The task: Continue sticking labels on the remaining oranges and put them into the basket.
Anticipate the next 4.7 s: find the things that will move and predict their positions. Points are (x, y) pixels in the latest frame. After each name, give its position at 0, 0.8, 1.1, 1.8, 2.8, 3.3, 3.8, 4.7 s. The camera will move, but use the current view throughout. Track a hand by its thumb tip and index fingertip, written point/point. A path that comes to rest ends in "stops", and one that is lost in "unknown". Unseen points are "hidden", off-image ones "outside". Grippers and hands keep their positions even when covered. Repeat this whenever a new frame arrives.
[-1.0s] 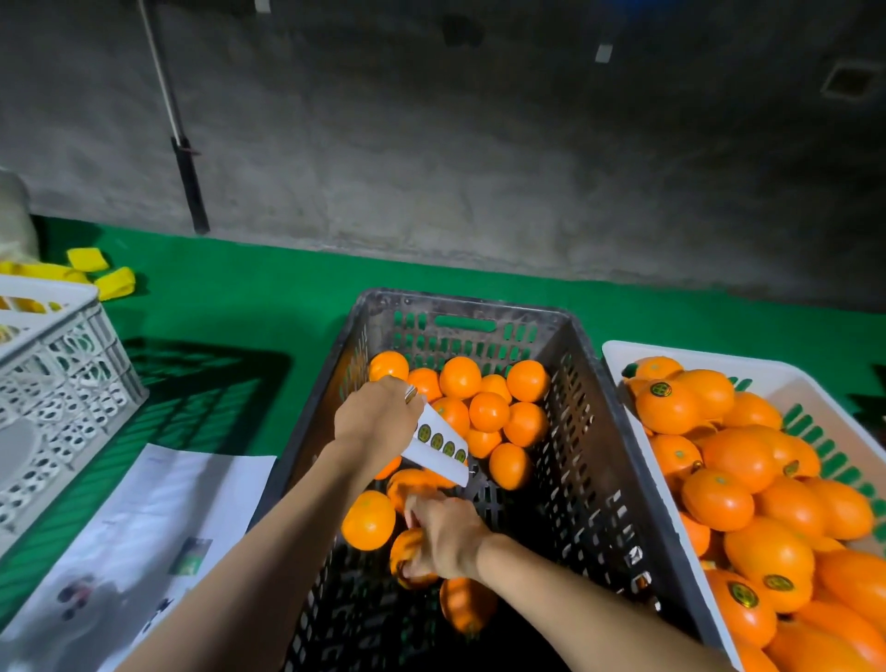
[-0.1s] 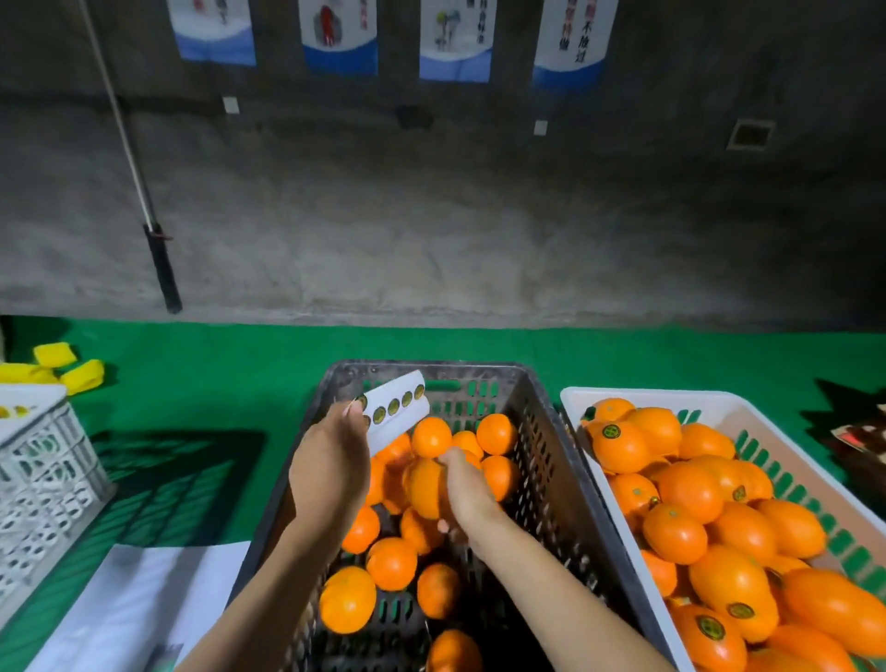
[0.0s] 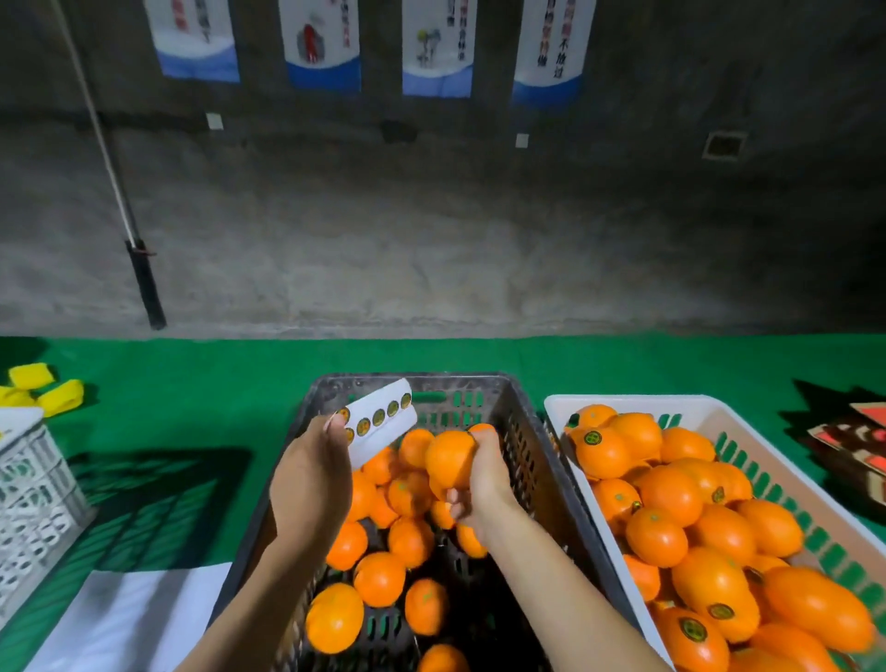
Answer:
white sticker sheet: (378, 420) (418, 448) (430, 465) (411, 494) (391, 510) (385, 502) (392, 508) (393, 510)
orange: (451, 459) (686, 441) stops
orange: (426, 607) (426, 607) (426, 607) (426, 607) (426, 607) (426, 607) (419, 603) (439, 554)
small round label sticker: hidden (381, 431) (399, 439) (413, 462) (439, 463) (433, 541) (427, 612) hidden
left hand: (333, 418)/(340, 435) (376, 441)/(394, 447) (392, 447)/(389, 471) (400, 460)/(407, 488) (357, 448)/(347, 483) (353, 441)/(345, 459) (360, 445)/(347, 461) (368, 448)/(356, 469)

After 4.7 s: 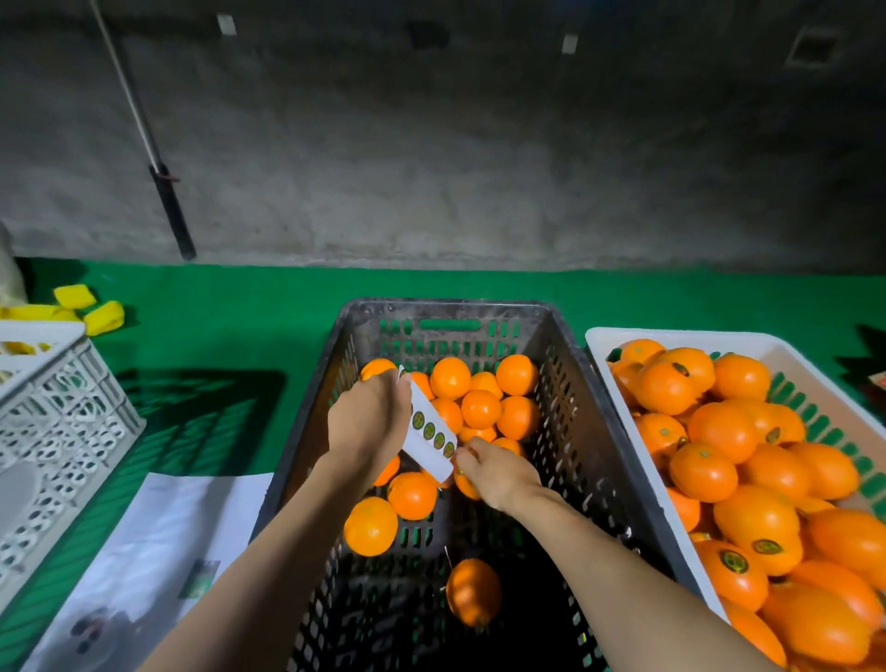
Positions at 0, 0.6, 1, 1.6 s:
white sticker sheet: (428, 432) (447, 424) (455, 447) (469, 455)
orange: (471, 477) (498, 400) (535, 403) (816, 447)
left hand: (404, 371)/(390, 392) (409, 389)/(406, 417) (420, 417)/(412, 447) (429, 421)/(424, 446)
right hand: (456, 450)/(467, 464) (510, 372)/(494, 397) (523, 387)/(536, 377) (793, 443)/(845, 441)

